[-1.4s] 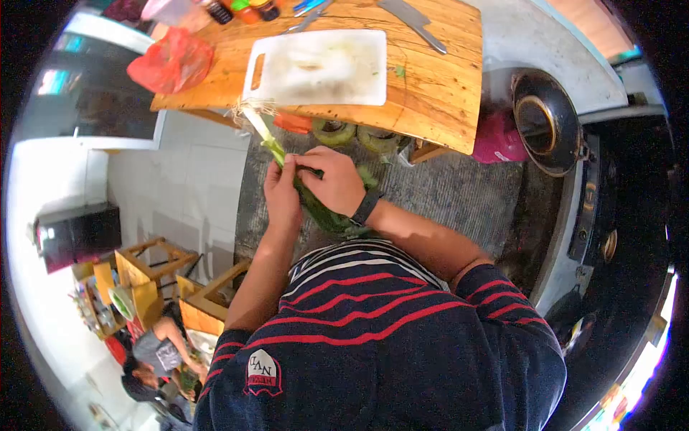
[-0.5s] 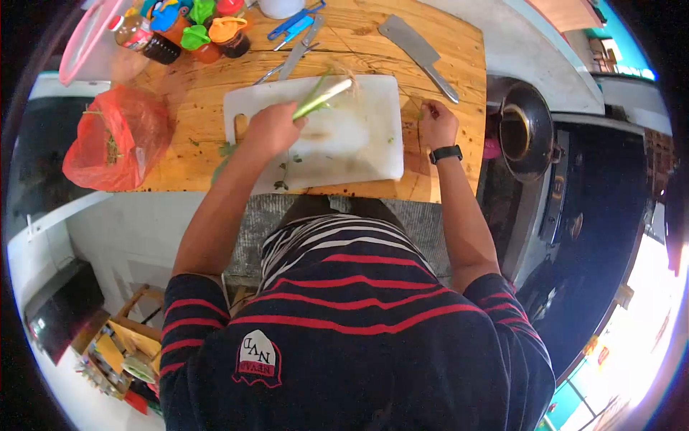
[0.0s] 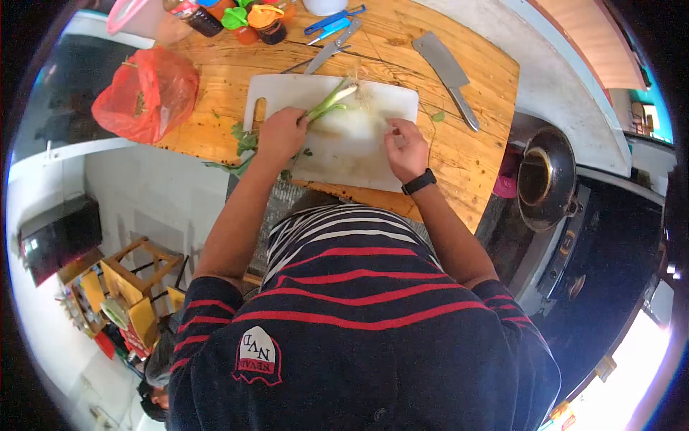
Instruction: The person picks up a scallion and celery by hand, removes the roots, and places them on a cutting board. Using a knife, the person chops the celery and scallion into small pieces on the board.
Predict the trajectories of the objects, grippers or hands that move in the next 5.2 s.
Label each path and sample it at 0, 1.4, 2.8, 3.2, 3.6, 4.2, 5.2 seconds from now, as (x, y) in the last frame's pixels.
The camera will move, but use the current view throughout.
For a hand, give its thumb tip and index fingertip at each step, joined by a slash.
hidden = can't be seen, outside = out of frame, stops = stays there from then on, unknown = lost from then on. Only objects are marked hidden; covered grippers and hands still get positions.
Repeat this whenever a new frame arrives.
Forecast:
scallion: (310, 116) (280, 132) (280, 132) (275, 134) (223, 60) (259, 63) (259, 63)
leafy celery sprigs: (276, 142) (279, 161) (281, 160) (272, 166) (245, 177) (278, 140) (303, 123)
left hand: (307, 118)/(303, 112) (307, 167)/(303, 143) (319, 144)/(314, 146) (303, 155)/(298, 156) (271, 164)/(266, 168) (299, 133)/(296, 136) (342, 121)/(347, 111)
right hand: (389, 129)/(391, 117) (351, 141)/(347, 133) (336, 125)/(334, 117) (328, 106)/(315, 100) (311, 65)/(306, 55) (323, 113)/(315, 107) (454, 102)/(466, 88)

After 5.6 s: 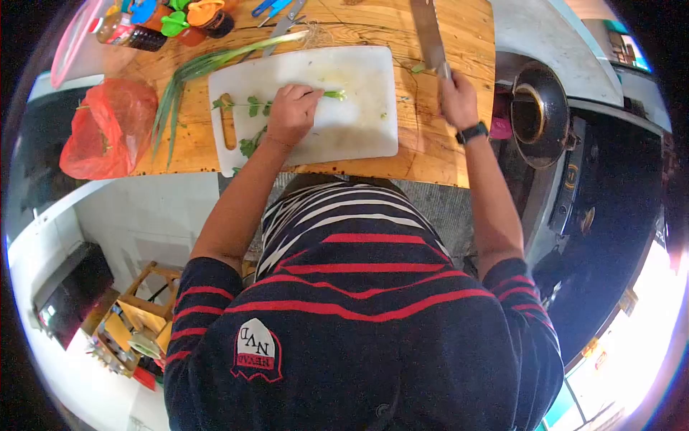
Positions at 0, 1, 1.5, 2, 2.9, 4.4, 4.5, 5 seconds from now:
leafy celery sprigs: (276, 108) (283, 110) (283, 111) (283, 112) (247, 122) (236, 127) stops
steel cleaver: (433, 45) (345, 105) (359, 92) (391, 129) (357, 98) (423, 114) (389, 109) (430, 94)
left hand: (316, 98)/(322, 89) (329, 98)/(329, 94) (328, 100)/(330, 94) (327, 98)/(329, 93) (287, 117)/(287, 112) (274, 113)/(273, 107) stops
right hand: (438, 70)/(437, 76) (365, 147)/(379, 146) (371, 131)/(383, 130) (414, 161)/(419, 164) (375, 139)/(385, 126) (417, 151)/(431, 144) (394, 151)/(408, 142) (421, 126)/(436, 124)

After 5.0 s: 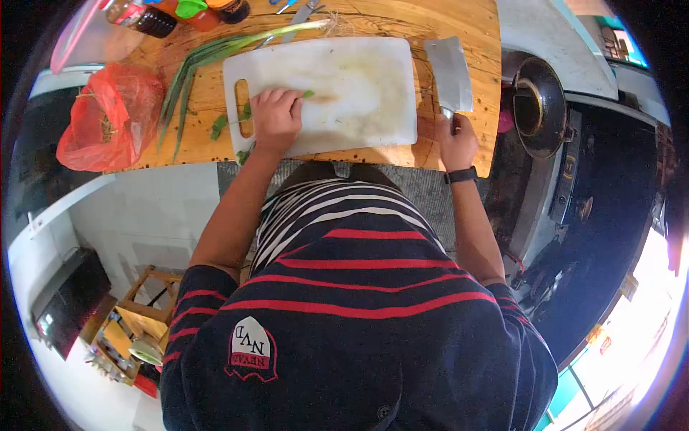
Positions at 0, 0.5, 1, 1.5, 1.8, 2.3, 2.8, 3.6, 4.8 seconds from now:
leafy celery sprigs: (256, 112) (297, 104) (307, 101) (305, 101) (304, 100) (304, 101) (305, 100) (303, 99) (299, 100)
steel cleaver: (451, 84) (378, 93) (376, 90) (363, 81) (363, 83) (359, 81) (362, 77) (358, 83) (353, 75)
left hand: (300, 97)/(299, 91) (344, 100)/(347, 95) (356, 99)/(357, 95) (354, 98)/(358, 94) (352, 97)/(355, 94) (351, 97)/(355, 93) (350, 98)/(353, 94) (346, 96)/(351, 91) (340, 98)/(346, 94)
right hand: (440, 115)/(453, 113) (395, 130)/(400, 129) (391, 126)/(401, 120) (376, 118)/(387, 114) (372, 120)/(384, 116) (369, 118)/(380, 113) (372, 109)/(384, 105) (369, 118)/(379, 112) (363, 108)/(375, 101)

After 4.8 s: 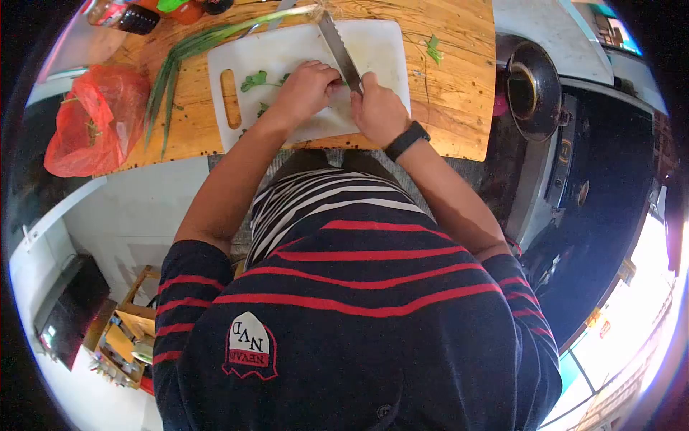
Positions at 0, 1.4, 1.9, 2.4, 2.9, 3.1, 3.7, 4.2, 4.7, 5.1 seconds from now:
steel cleaver: (342, 59) (337, 62) (338, 64) (333, 60) (333, 64) (331, 61) (333, 67) (326, 63) (321, 58) (326, 65)
left hand: (330, 83)/(336, 79) (330, 84)/(331, 79) (329, 81)/(330, 76) (326, 85)/(330, 78) (325, 84)/(328, 78) (326, 82)/(329, 76) (321, 83)/(322, 78) stops
right hand: (354, 92)/(366, 85) (345, 96)/(358, 90) (349, 97)/(361, 90) (344, 93)/(357, 87) (342, 98)/(356, 92) (341, 95)/(355, 89) (343, 100)/(355, 91) (337, 99)/(350, 93) (331, 90)/(344, 84) (336, 100)/(349, 93)

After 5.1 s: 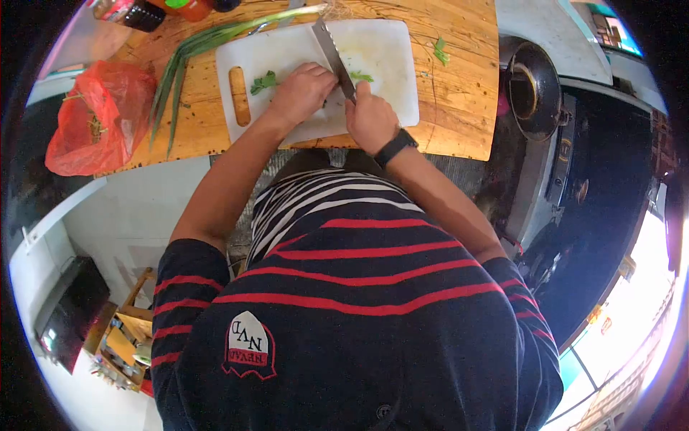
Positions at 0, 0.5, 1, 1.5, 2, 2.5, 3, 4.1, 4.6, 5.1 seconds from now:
steel cleaver: (338, 65) (355, 73) (348, 70) (340, 65) (339, 64) (337, 59) (343, 68) (336, 63) (337, 63) (347, 66)
right hand: (348, 100)/(361, 93) (365, 108)/(378, 100) (359, 104)/(370, 99) (354, 97)/(362, 91) (349, 98)/(360, 92) (350, 94)/(361, 89) (355, 101)/(367, 96) (343, 98)/(356, 91) (349, 96)/(360, 91) (357, 97)/(369, 91)

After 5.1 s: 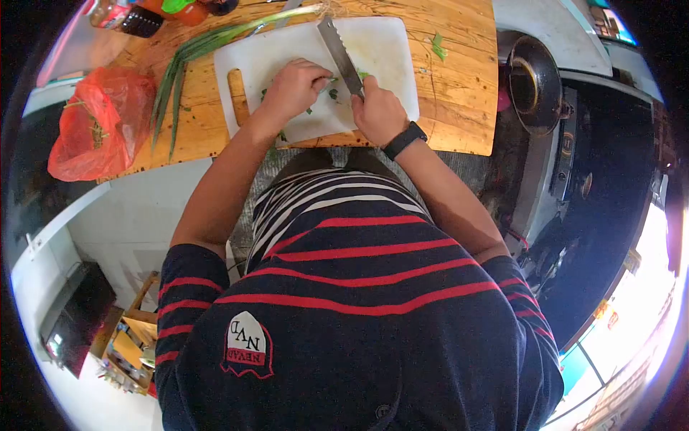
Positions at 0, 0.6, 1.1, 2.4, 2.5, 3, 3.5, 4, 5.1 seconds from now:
steel cleaver: (344, 65) (347, 64) (344, 65) (345, 65) (344, 64) (342, 60) (336, 56) (335, 59) (329, 61)
right hand: (356, 95)/(367, 89) (356, 95)/(368, 87) (353, 97)/(365, 90) (355, 97)/(367, 90) (355, 96)/(367, 90) (356, 93)/(367, 87) (351, 89)/(359, 84) (344, 91)/(356, 86) (339, 93)/(351, 86)

